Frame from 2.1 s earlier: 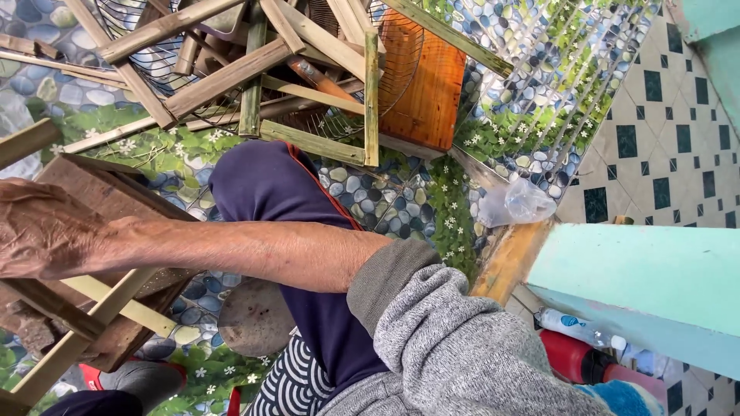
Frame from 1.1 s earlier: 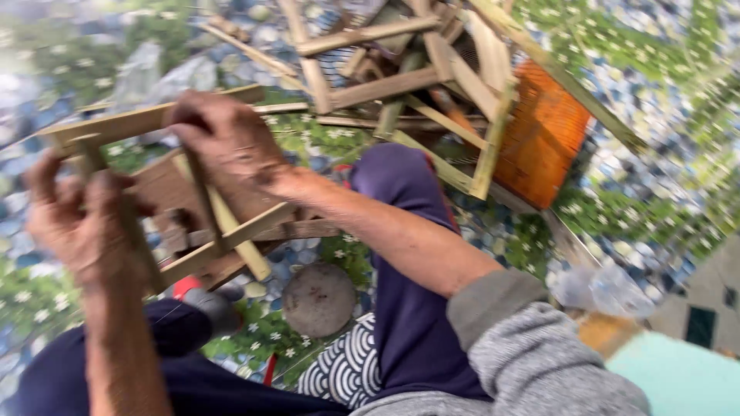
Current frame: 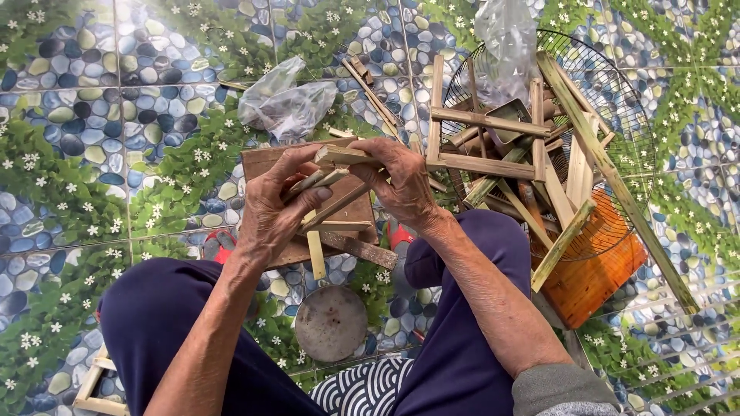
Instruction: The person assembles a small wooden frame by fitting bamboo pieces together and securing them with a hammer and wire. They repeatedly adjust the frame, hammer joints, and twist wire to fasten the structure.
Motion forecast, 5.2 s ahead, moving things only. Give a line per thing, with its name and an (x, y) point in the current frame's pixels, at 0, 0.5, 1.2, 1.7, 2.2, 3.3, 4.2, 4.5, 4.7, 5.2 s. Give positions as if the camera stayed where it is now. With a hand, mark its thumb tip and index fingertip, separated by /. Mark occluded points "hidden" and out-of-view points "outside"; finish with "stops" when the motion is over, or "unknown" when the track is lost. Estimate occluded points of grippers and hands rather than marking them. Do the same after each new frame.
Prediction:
bamboo frame with dark crossbars: (338, 199) (333, 199) (332, 193) (332, 188) (334, 186) (333, 185) (334, 188) (336, 184) (346, 182) (359, 179)
left hand: (334, 191)/(323, 149) (334, 188)/(322, 146) (337, 190)/(326, 147) (337, 189)/(326, 144) (336, 187)/(328, 147) (334, 185)/(325, 145) (319, 168)/(321, 138) (325, 159)/(324, 129) (333, 150)/(330, 119) (350, 152)/(347, 124)
right hand: (348, 167)/(345, 148) (345, 165)/(342, 150) (350, 164)/(344, 150) (351, 163)/(347, 151) (349, 164)/(347, 153) (347, 163)/(345, 153) (353, 154)/(352, 147) (360, 141)/(357, 140) (368, 132)/(367, 135) (385, 139)/(383, 132)

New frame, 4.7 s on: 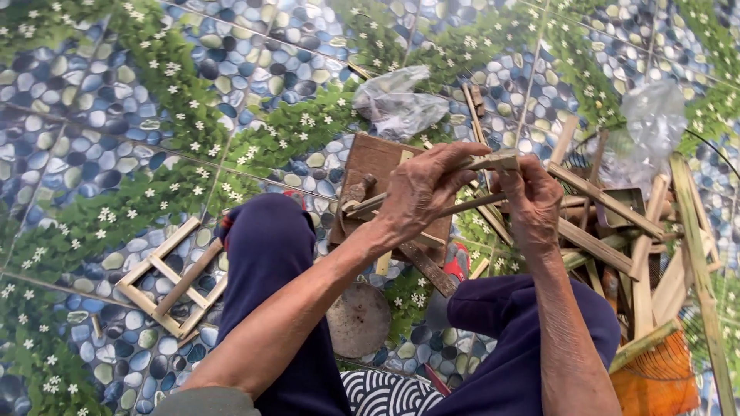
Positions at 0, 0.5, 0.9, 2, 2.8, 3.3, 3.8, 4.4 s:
bamboo frame with dark crossbars: (465, 202) (472, 204) (439, 203) (433, 180) (425, 176) (416, 183) stops
claw hammer: (356, 202) (356, 202) (356, 202) (356, 202) (356, 202) (356, 202) (356, 202) (337, 206)
flat pale bamboo strip: (393, 216) (393, 216) (393, 216) (393, 216) (393, 216) (393, 216) (374, 203) (355, 188)
left hand: (475, 172)/(488, 145) (485, 178)/(494, 154) (456, 164)/(472, 143) (423, 124)/(424, 89) (416, 125)/(419, 93) (426, 124)/(424, 93) stops
right hand: (502, 167)/(494, 169) (509, 179)/(508, 172) (478, 168)/(476, 155) (426, 196)/(427, 199) (403, 265)/(416, 255) (372, 253)/(382, 237) (359, 240)/(370, 252) (356, 245)/(369, 233)

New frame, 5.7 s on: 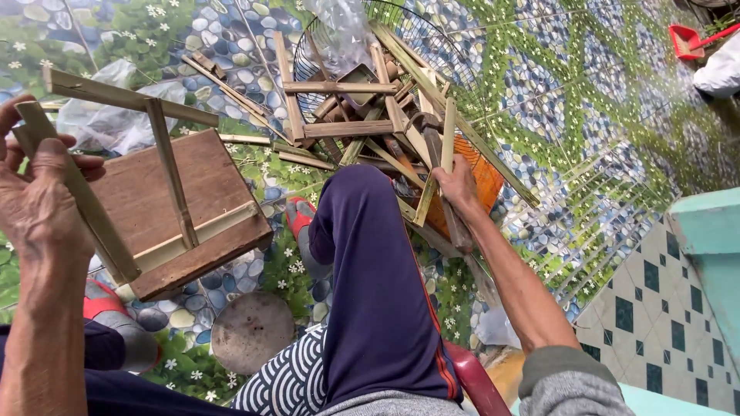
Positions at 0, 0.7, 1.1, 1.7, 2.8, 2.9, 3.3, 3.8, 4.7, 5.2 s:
bamboo frame with dark crossbars: (171, 173) (168, 173) (169, 176) (184, 170) (181, 200) (171, 195) (171, 188) (166, 185) (189, 191) (188, 193)
left hand: (49, 135)/(41, 120) (69, 133)/(15, 94) (86, 136)/(42, 103) (101, 142)/(74, 116) (89, 137)/(74, 120) (83, 133)/(64, 112) (86, 132)/(68, 114) (85, 142)/(69, 116) (120, 143)/(99, 145) (113, 159)/(57, 116)
right hand: (434, 171)/(443, 160) (450, 168)/(457, 157) (436, 173)/(446, 162) (266, 111)/(250, 71) (245, 168)/(239, 166) (247, 168)/(239, 161) (242, 167)/(236, 157) (227, 187)/(222, 166) (224, 185)/(204, 167) (220, 183)/(203, 168)

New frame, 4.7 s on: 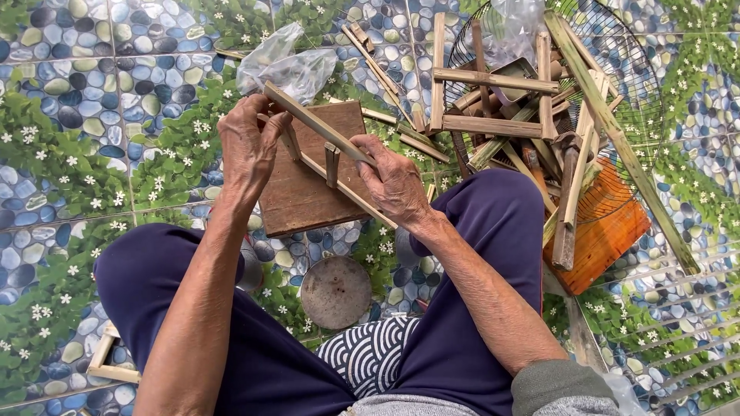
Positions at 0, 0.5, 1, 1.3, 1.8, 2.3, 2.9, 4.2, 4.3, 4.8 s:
bamboo frame with dark crossbars: (332, 162) (330, 163) (330, 157) (322, 145) (324, 154) (327, 149) (328, 142) (304, 147) stops
claw hammer: (567, 196) (567, 196) (567, 196) (567, 196) (567, 196) (569, 198) (571, 199) (604, 172) (577, 163) (401, 168)
left hand: (294, 112)/(279, 110) (285, 123)/(260, 82) (319, 145)/(306, 146) (353, 161)/(331, 143) (329, 172)/(319, 137) (304, 163)/(298, 140) (305, 163)/(305, 134) (291, 156)/(293, 132) (289, 155)/(293, 131) (293, 150)/(297, 123)
right hand: (360, 164)/(350, 145) (357, 161)/(348, 145) (359, 163)/(349, 150) (344, 183)/(337, 158) (333, 193)/(327, 168) (549, 132)/(553, 119) (567, 173)/(580, 165) (597, 142)/(601, 129) (576, 129)/(572, 115) (384, 142)/(383, 131)

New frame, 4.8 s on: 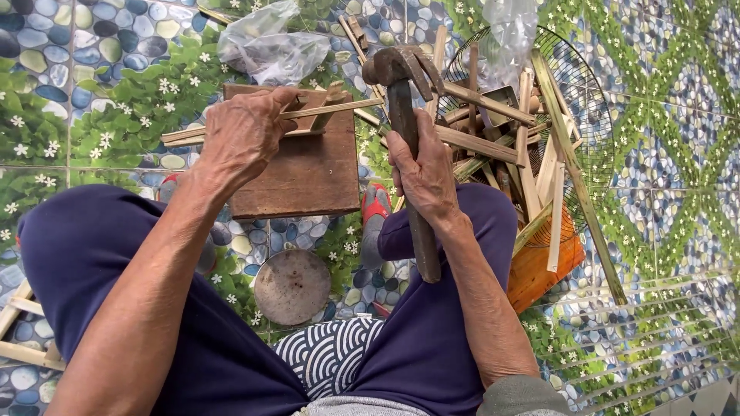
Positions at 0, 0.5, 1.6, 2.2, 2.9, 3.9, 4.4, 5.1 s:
bamboo frame with dark crossbars: (301, 119) (304, 117) (312, 114) (314, 111) (305, 91) (307, 138) (322, 139) (324, 141)
claw hammer: (410, 162) (409, 155) (539, 238) stops
left hand: (293, 122)/(303, 94) (295, 117)/(302, 93) (297, 116)/(299, 89) (300, 118)/(310, 90) (325, 137)/(332, 102) (295, 109)/(291, 58) (283, 103)/(284, 95) (280, 94)/(279, 87)
right hand: (396, 132)/(395, 121) (386, 128)/(393, 116) (532, 217)/(548, 206) (401, 108)/(392, 105) (336, 135)/(334, 131) (328, 123)/(321, 110) (330, 124)/(321, 98) (333, 114)/(330, 84)

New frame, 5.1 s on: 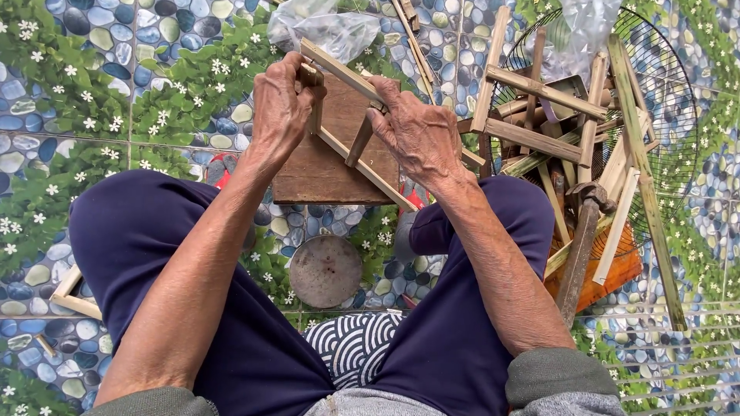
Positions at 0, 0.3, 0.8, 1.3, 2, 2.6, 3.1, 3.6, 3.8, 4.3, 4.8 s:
bamboo frame with dark crossbars: (361, 136) (361, 137) (368, 138) (374, 134) (379, 130) (377, 131) (377, 133) stops
left hand: (320, 85)/(319, 78) (321, 84)/(319, 74) (319, 79)/(317, 59) (313, 65)/(314, 54) (311, 64)/(311, 57) (311, 64)/(312, 57) (311, 65)/(312, 56) (310, 61)/(312, 45) (313, 65)/(311, 51) (312, 68)/(310, 48) (313, 71)/(311, 51)
right hand: (373, 110)/(372, 79) (376, 109)/(374, 80) (381, 111)/(382, 81) (381, 112)/(382, 80) (382, 113)/(388, 88) (382, 112)/(387, 92) (383, 113)/(390, 97) (383, 111)/(390, 94) (384, 113)/(390, 94) (391, 111)/(387, 89) (415, 92)/(398, 92)

